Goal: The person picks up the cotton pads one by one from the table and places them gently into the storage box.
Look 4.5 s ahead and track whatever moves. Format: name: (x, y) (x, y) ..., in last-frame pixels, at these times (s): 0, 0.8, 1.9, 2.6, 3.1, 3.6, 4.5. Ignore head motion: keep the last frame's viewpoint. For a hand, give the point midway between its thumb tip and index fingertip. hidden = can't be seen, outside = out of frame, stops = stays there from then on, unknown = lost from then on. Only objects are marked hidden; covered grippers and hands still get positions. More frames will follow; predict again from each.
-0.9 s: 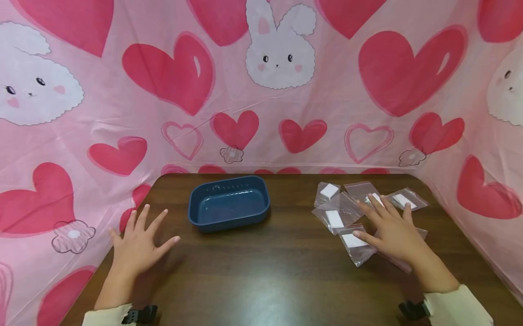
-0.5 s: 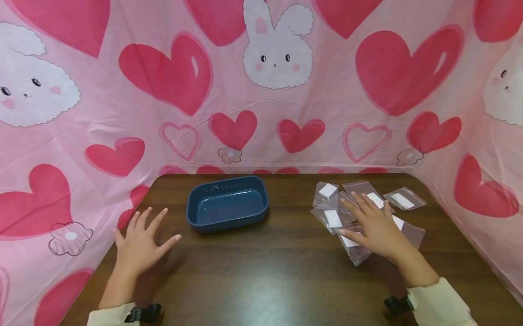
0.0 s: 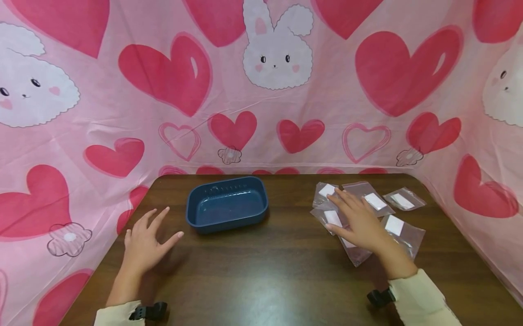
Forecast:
left hand: (171, 221) (173, 221) (181, 215) (179, 214) (179, 212) (182, 212) (192, 211)
right hand: (328, 213) (316, 206) (288, 203) (275, 200) (268, 197) stops

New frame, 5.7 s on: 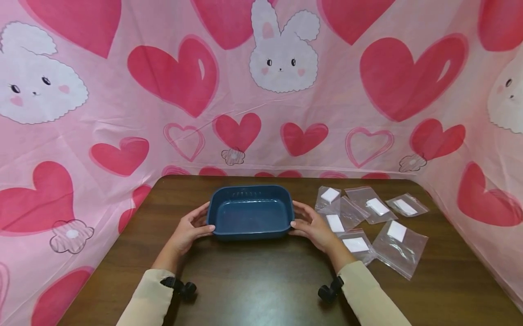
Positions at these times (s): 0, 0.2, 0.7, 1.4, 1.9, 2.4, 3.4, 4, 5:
dark blue storage box: (251, 212) (254, 213) (261, 216) (270, 219) (279, 222) (283, 226) (286, 230) stops
left hand: (211, 217) (213, 218) (220, 219) (228, 222) (236, 224) (240, 227) (244, 231) (244, 231) (243, 224)
right hand: (292, 214) (295, 217) (304, 222) (314, 227) (324, 231) (329, 235) (331, 238) (333, 240) (337, 234)

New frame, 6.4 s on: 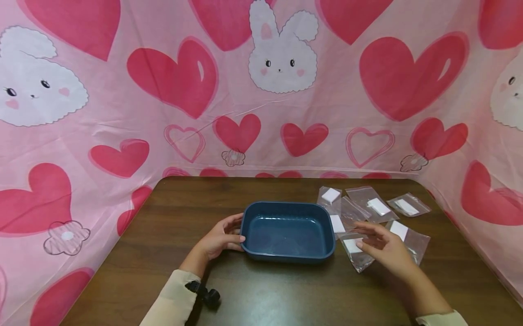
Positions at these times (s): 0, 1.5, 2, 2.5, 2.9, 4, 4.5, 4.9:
large clear zip bag with cotton pad: (404, 244) (404, 244) (399, 249) (401, 249) (401, 250) (397, 239) (395, 234) (392, 225)
right hand: (359, 236) (395, 237) (404, 241) (403, 250) (400, 255) (403, 248) (407, 241) (408, 232)

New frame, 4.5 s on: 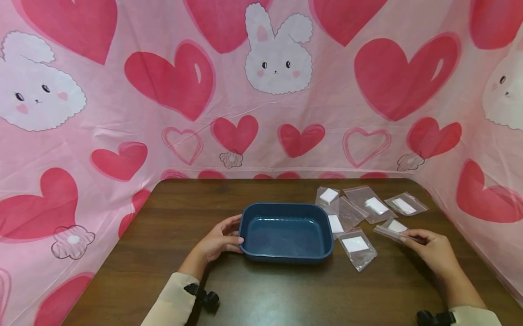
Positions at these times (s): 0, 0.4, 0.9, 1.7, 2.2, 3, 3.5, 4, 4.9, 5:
large clear zip bag with cotton pad: (393, 232) (390, 224) (388, 229) (378, 225) (367, 224) (354, 215) (339, 210) (323, 209) (300, 208) (299, 210)
right hand: (405, 240) (406, 230) (398, 224) (386, 218) (375, 215) (359, 206) (341, 201) (319, 199) (293, 201) (291, 203)

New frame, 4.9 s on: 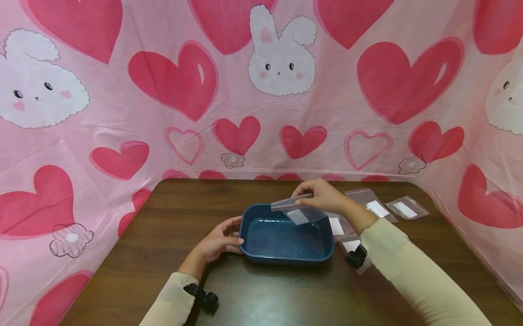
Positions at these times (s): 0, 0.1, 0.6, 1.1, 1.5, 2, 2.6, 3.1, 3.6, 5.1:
large clear zip bag with cotton pad: (302, 210) (300, 211) (295, 217) (291, 226) (288, 232) (290, 232) (290, 235) stops
right hand: (294, 203) (292, 204) (286, 210) (279, 219) (278, 222) (283, 222) (283, 219) (289, 214) (295, 214) (328, 214)

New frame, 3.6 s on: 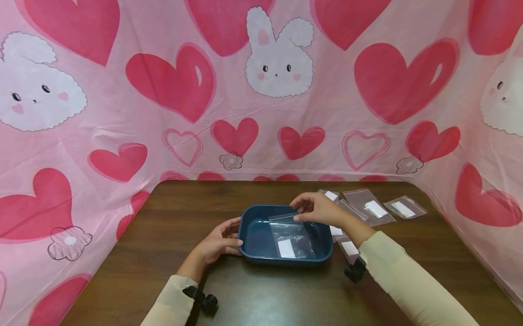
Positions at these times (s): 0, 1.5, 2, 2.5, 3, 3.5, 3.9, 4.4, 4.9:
right hand: (293, 214) (326, 214) (338, 221) (350, 227) (361, 236) (367, 245) (367, 251) (367, 257) (367, 256)

